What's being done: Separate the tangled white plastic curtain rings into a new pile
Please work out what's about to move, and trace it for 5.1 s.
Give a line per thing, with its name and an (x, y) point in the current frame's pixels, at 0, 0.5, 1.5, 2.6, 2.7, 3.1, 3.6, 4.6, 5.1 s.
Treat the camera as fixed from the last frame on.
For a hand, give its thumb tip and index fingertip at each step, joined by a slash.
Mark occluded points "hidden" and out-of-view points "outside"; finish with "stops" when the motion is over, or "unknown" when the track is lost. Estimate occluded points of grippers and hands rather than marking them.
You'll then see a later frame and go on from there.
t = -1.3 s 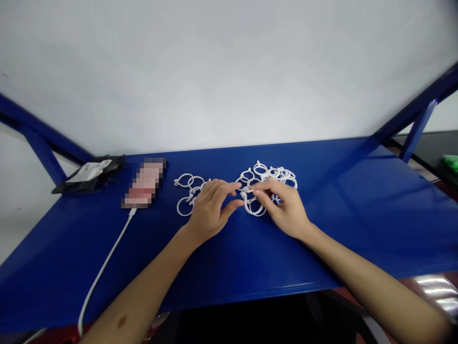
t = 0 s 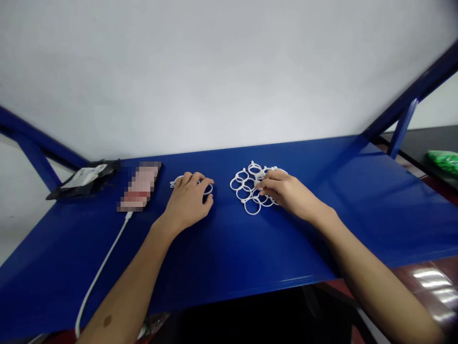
white plastic curtain ring: (206, 188) (207, 187) (236, 195) (242, 198) (247, 186) (246, 167) hidden hidden hidden
white plastic curtain ring: (193, 196) (193, 196) (193, 196) (193, 196) (193, 196) (193, 196) (193, 196) (214, 203) (219, 202)
white plastic curtain ring: (191, 184) (191, 184) (191, 184) (191, 184) (191, 184) (191, 184) (192, 187) (214, 186) (215, 186)
left hand: (211, 193)/(215, 183) (209, 189)/(216, 185) (242, 206)/(245, 208) (227, 188)/(226, 186) (214, 182)/(213, 180) (197, 182)/(198, 180) (195, 178)/(198, 178) (214, 179)/(215, 179) (212, 176)/(213, 176)
right hand: (262, 189)/(256, 192) (263, 192)/(261, 200) (245, 192)/(242, 191) (247, 193)/(240, 190) (250, 183)/(245, 181) (243, 162)/(243, 164) (250, 165)/(250, 169) (216, 222)/(219, 206) (221, 214)/(225, 214)

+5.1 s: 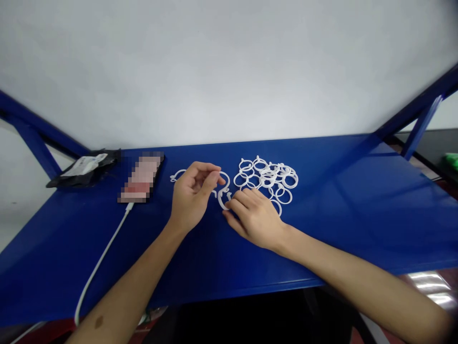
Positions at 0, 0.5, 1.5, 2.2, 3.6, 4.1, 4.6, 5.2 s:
white plastic curtain ring: (225, 199) (226, 197) (240, 194) (239, 217) (272, 169) hidden hidden hidden
white plastic curtain ring: (185, 203) (185, 203) (185, 203) (185, 203) (199, 196) (198, 199) (222, 190) (240, 207)
white plastic curtain ring: (221, 182) (197, 182) (192, 187) (192, 187) (192, 187) (192, 187) (192, 187) (195, 191)
left hand: (217, 171)/(218, 170) (202, 171)/(202, 175) (237, 189)/(233, 189) (239, 195)/(238, 201) (204, 184)/(206, 188) (200, 191)/(208, 191) (221, 182)/(218, 182) (237, 194)/(234, 196)
right hand: (225, 210)/(229, 211) (240, 203)/(230, 204) (245, 191)/(242, 175) (242, 207)/(241, 212) (265, 161)/(265, 167) (262, 163)/(262, 168) (231, 204)/(231, 190) (242, 198)/(240, 203)

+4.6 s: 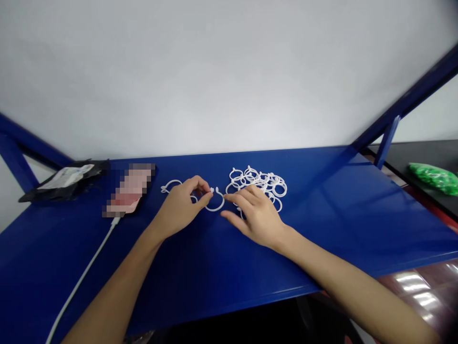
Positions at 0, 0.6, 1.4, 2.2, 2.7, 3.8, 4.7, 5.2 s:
white plastic curtain ring: (214, 201) (230, 218) (257, 172) hidden hidden hidden hidden hidden
white plastic curtain ring: (190, 200) (189, 202) (189, 204) (214, 204) (236, 210) (240, 214) (273, 179) hidden
white plastic curtain ring: (173, 186) (173, 186) (173, 186) (173, 186) (173, 186) (173, 186) (184, 192) (227, 209)
left hand: (213, 193)/(210, 193) (228, 204)/(226, 206) (185, 202)/(195, 197) (213, 195)/(213, 198) (226, 205)/(222, 211) (233, 203)/(230, 205) (182, 187)/(178, 188) (225, 199)/(223, 201)
right hand: (222, 214)/(223, 201) (233, 208)/(232, 213) (257, 161)/(255, 165) (248, 159)/(248, 163) (235, 202)/(239, 215) (241, 207)/(233, 206) (270, 170)/(266, 169) (247, 193)/(243, 186)

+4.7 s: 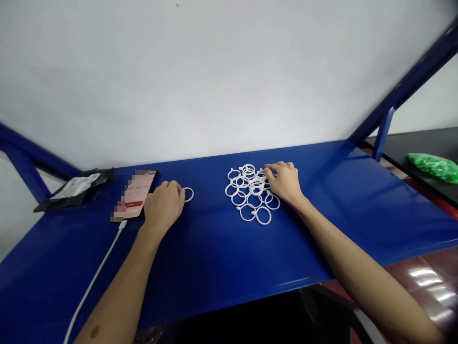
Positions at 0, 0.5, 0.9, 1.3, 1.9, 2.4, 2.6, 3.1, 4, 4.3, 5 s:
white plastic curtain ring: (185, 194) (226, 207) (236, 206) (232, 202) (233, 217) (236, 219) (253, 190) (270, 191) hidden hidden hidden
left hand: (184, 190)/(180, 191) (224, 198)/(223, 201) (226, 200)/(230, 196) (227, 198)/(221, 199) (231, 206)/(221, 206) (234, 208)/(226, 213) (225, 197)/(221, 199) (210, 192)/(209, 189) stops
right hand: (268, 168)/(264, 167) (244, 192)/(240, 185) (242, 199)/(239, 195) (233, 212)/(234, 195) (236, 212)/(232, 212) (237, 217)/(228, 217) (251, 188)/(246, 188) (268, 188)/(265, 191) (219, 297)/(203, 247) (218, 295)/(204, 248) (220, 299)/(199, 233)

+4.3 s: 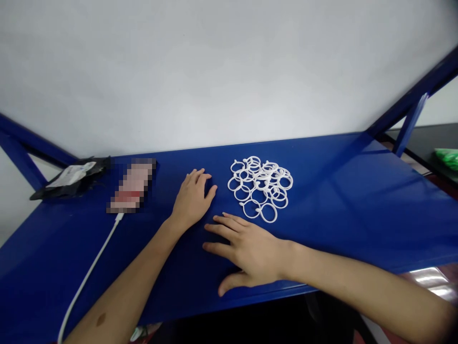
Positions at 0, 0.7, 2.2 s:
left hand: (213, 186)/(210, 178) (214, 186)/(211, 178) (229, 193)/(230, 206)
right hand: (218, 296)/(203, 245) (220, 302)/(198, 230) (220, 240)/(216, 195)

